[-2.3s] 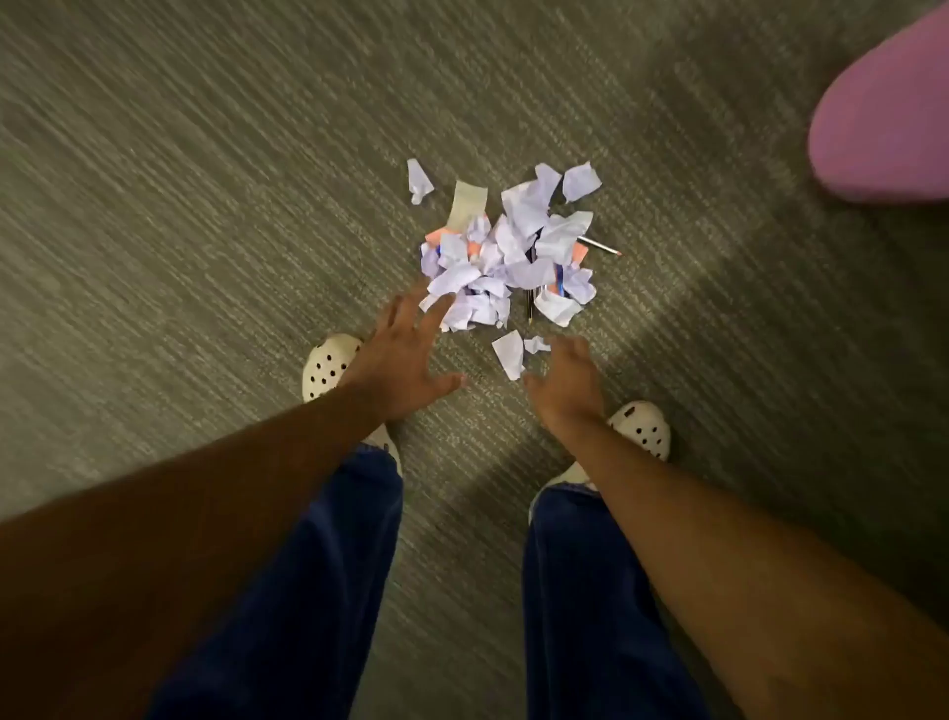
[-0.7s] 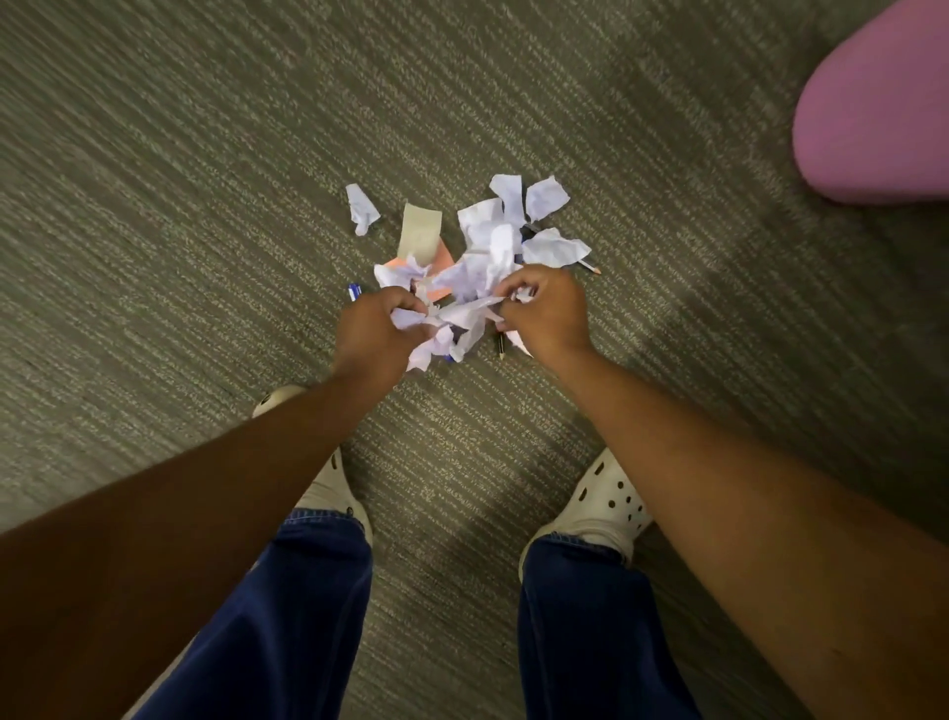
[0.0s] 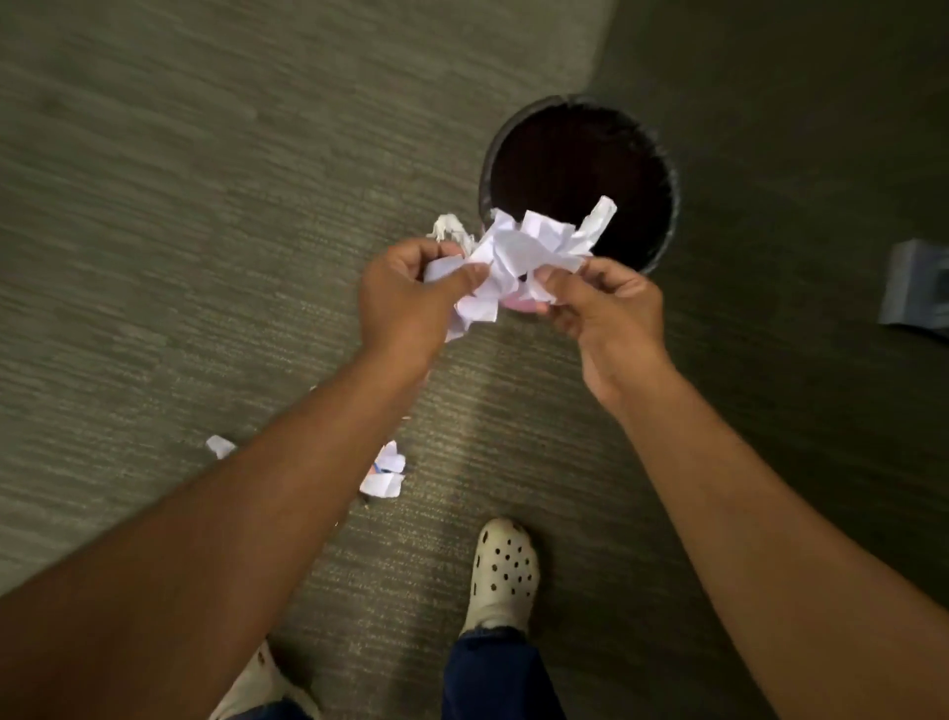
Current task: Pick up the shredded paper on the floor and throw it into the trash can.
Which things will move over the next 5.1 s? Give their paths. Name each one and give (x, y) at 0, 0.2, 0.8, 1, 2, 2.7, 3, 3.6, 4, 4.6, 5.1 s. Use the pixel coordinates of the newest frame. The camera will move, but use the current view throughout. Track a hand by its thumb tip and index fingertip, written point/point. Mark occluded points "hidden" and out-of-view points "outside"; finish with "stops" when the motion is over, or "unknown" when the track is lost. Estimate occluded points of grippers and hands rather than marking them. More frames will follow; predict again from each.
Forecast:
large bunch of white paper scraps: (515, 260) (575, 202) (538, 247) (538, 247) (538, 247) (538, 247) (538, 247) (538, 247) (538, 247) hidden hidden
bunch of beige and white paper scraps: (266, 460) (266, 460) (266, 460) (266, 460) (266, 460) (276, 456) (255, 460) (236, 486) (346, 369) hidden hidden
bunch of white paper scraps: (314, 427) (314, 427) (314, 427) (314, 427) (363, 446) (311, 428) (309, 431) (359, 407) (455, 356) (617, 217) hidden
small wad of white paper scraps: hidden hidden hidden hidden hidden hidden hidden hidden hidden (304, 500) (268, 509)
left hand: (486, 276)/(467, 267) (568, 200)/(545, 194) (441, 260)/(455, 264) (321, 395)/(332, 390) (314, 511)/(324, 500) (291, 472)/(261, 450) (262, 462)/(256, 463) (256, 472)/(237, 484) (351, 372)/(357, 359) (546, 128)/(582, 203) (311, 388)/(306, 377)
right hand: (536, 280)/(551, 276) (600, 223)/(616, 215) (559, 297)/(553, 296) (443, 402)/(438, 401) (362, 468)/(343, 455) (327, 460)/(295, 448) (310, 441)/(304, 440) (349, 422)/(358, 411) (447, 361)/(451, 345) (721, 193)/(653, 211) (433, 397)/(431, 397)

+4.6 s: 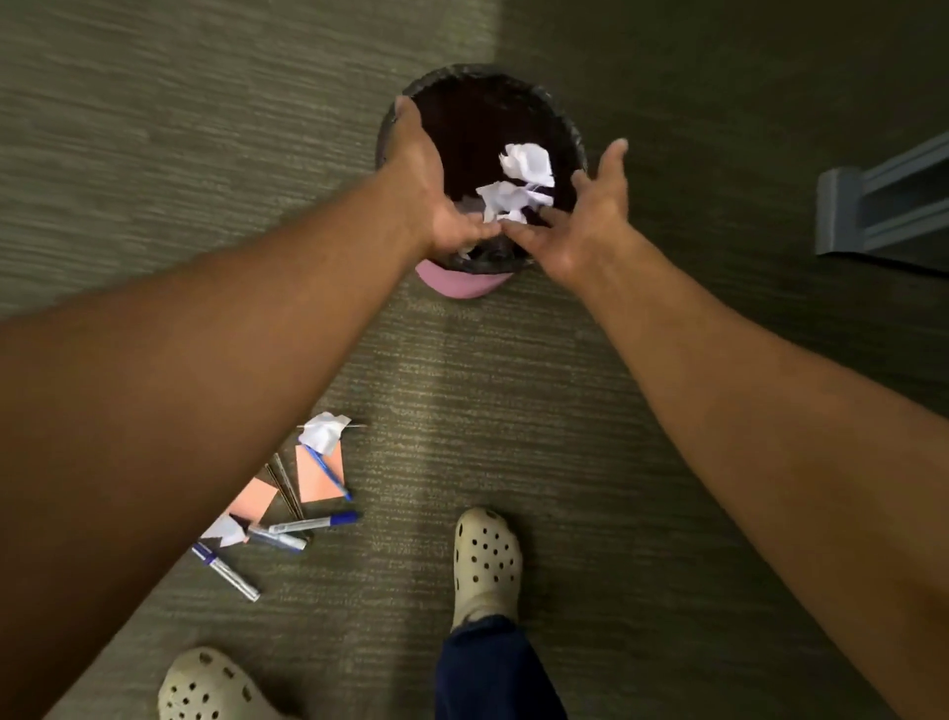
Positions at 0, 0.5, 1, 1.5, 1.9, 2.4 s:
small wad of white paper scraps: (224, 528) (204, 543) (191, 553) (160, 541) (124, 523) (142, 544)
crumpled white paper scraps: (323, 432) (323, 432) (313, 438) (307, 437) (272, 412) (274, 412)
left hand: (417, 94)/(479, 171) (234, 409)/(228, 398) (231, 549)/(209, 528) (205, 516)/(205, 513) (166, 475)/(136, 490) (182, 498)/(173, 505)
right hand: (612, 139)/(556, 169) (365, 397)/(361, 397) (314, 437)/(306, 417) (307, 436)/(310, 437) (242, 425)/(268, 381) (280, 417)/(265, 419)

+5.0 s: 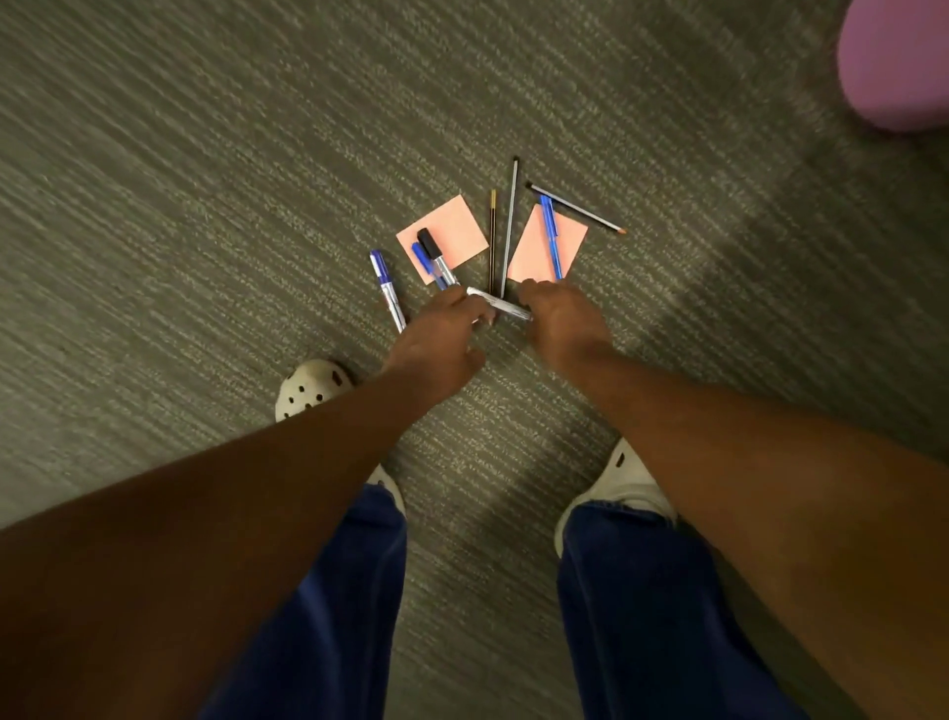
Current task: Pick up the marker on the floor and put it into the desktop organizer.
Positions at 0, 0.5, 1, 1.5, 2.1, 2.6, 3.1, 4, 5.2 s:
marker with blue cap: (506, 306) (404, 278) (391, 292) (320, 269) (417, 185) hidden hidden hidden hidden
marker with black cap: (440, 263) (440, 263) (433, 286) (310, 278) (375, 245) hidden hidden hidden hidden
marker with white and blue cap: (389, 291) (389, 291) (389, 291) (387, 299) (513, 207) hidden hidden hidden hidden
left hand: (471, 354)/(485, 318) (392, 289)/(386, 289) (412, 281)/(416, 310) (332, 280)/(338, 278) (437, 139)/(479, 162) unknown
right hand: (538, 317)/(530, 301) (451, 241)/(472, 249) (433, 289)/(439, 296) (372, 292)/(386, 283) (488, 222)/(480, 157) unknown

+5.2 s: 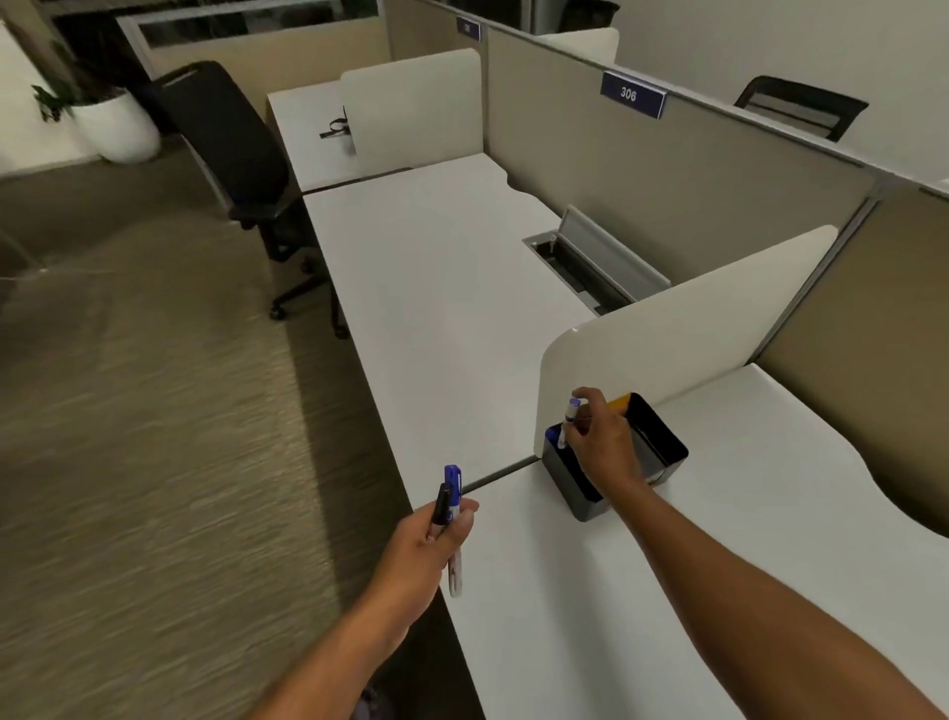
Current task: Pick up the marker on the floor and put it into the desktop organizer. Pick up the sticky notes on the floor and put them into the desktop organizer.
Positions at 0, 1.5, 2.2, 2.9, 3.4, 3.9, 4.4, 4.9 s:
marker with blue cap: (454, 517) (587, 411) (555, 432) (555, 432) (555, 432) (555, 432) (555, 432) hidden
marker with black cap: (442, 517) (476, 495) (495, 503) (584, 413) (571, 433) (549, 453) hidden hidden
marker with white and blue cap: (568, 422) (553, 440) (553, 440) (553, 440) (553, 440) (553, 440) (553, 440) hidden
left hand: (464, 507)/(472, 498) (480, 507)/(484, 509) (506, 513)/(495, 491) (506, 538)/(475, 493) (502, 528)/(473, 485) (417, 522)/(394, 493) outside unknown
right hand: (569, 422)/(573, 396) (589, 403)/(593, 390) (543, 460)/(541, 456) (590, 406)/(583, 393) (583, 447)/(568, 418) (440, 500)/(432, 469) outside outside

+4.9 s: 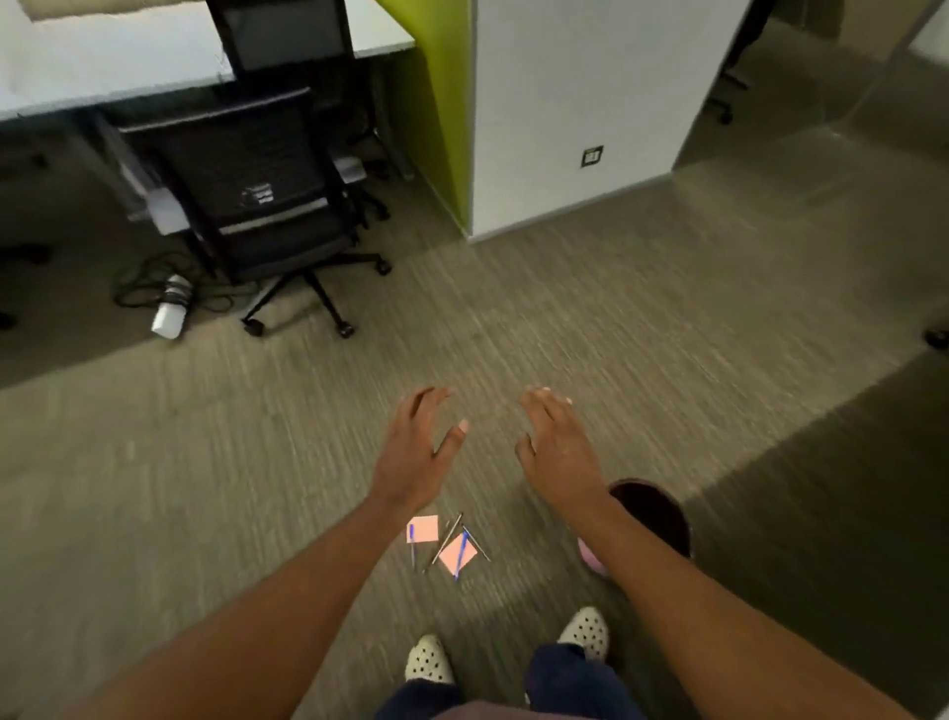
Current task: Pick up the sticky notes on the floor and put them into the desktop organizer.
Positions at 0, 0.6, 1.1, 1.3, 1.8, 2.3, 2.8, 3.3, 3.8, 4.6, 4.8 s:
salmon pink sticky notes: (423, 528) (423, 528) (423, 528) (423, 528) (423, 528) (424, 520) (413, 521) (422, 494) (482, 409) (806, 407) outside
salmon pink sticky notes: (458, 554) (458, 554) (458, 554) (458, 554) (458, 554) (459, 553) (456, 552) (461, 512) (533, 422) (836, 444) outside
blue ballpoint pen: (461, 554) (461, 554) (461, 554) (461, 554) (461, 554) (461, 554) (451, 549) (434, 538) (434, 538) hidden hidden
left hand: (462, 423)/(450, 393) (418, 449)/(402, 429) (433, 517)/(425, 500) (425, 539)/(418, 523) (417, 534)/(420, 520) (423, 523)/(417, 518) (413, 522)/(409, 518) (414, 507)/(414, 482) (468, 430)/(489, 406) (821, 440)/(824, 408) outside
right hand: (527, 440)/(524, 399) (477, 459)/(468, 426) (468, 517)/(469, 497) (464, 541)/(463, 525) (467, 561)/(469, 555) (473, 557)/(481, 553) (462, 554)/(471, 550) (469, 513)/(473, 506) (549, 422)/(553, 413) (858, 461)/(914, 450) outside

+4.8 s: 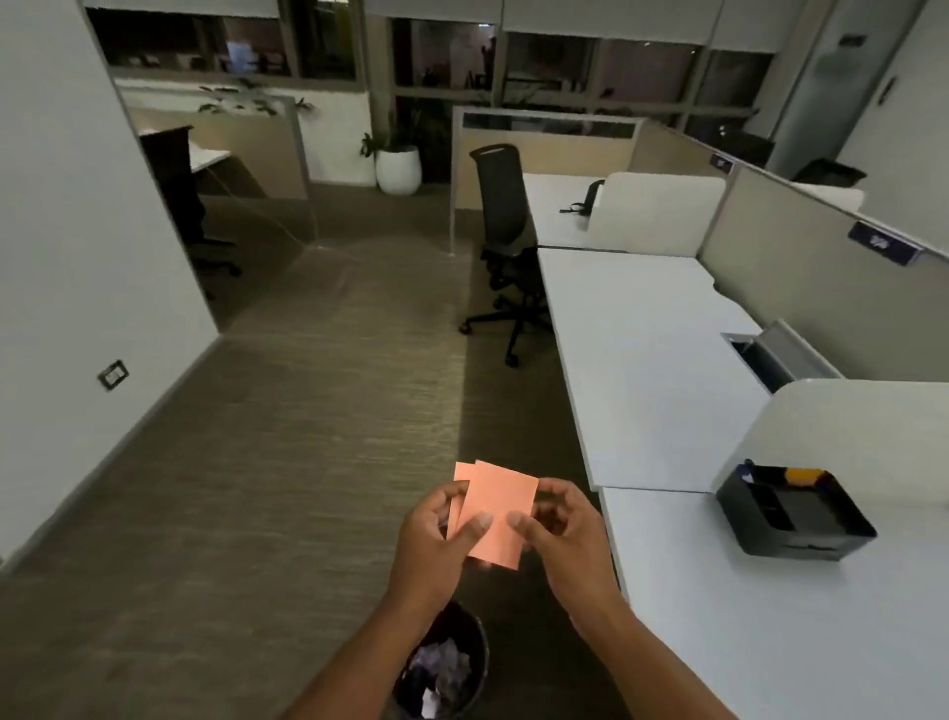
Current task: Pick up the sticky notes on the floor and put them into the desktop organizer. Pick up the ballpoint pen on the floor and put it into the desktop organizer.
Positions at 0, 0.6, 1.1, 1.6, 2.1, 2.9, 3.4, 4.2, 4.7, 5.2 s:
salmon pink sticky notes: (461, 497) (798, 410) (814, 434) (795, 442) (828, 454) (857, 443) (837, 457) (818, 455) hidden hidden
salmon pink sticky notes: (497, 514) (768, 462) (878, 467) (809, 463) (802, 476) (802, 476) (802, 476) (802, 476) hidden hidden
left hand: (486, 511)/(470, 481) (762, 448)/(759, 426) (745, 467)/(754, 456) (723, 485)/(737, 472) (752, 488)/(753, 458) (755, 514)/(748, 474) (737, 513)/(736, 476) (600, 485)/(583, 450) outside/(187, 692) outside
right hand: (509, 509)/(531, 483) (787, 474)/(810, 461) (910, 476)/(898, 470) (837, 465)/(826, 461) (844, 466)/(840, 460) (856, 455)/(836, 446) (836, 479)/(816, 463) (617, 501)/(620, 470) (303, 679)/(296, 627) outside

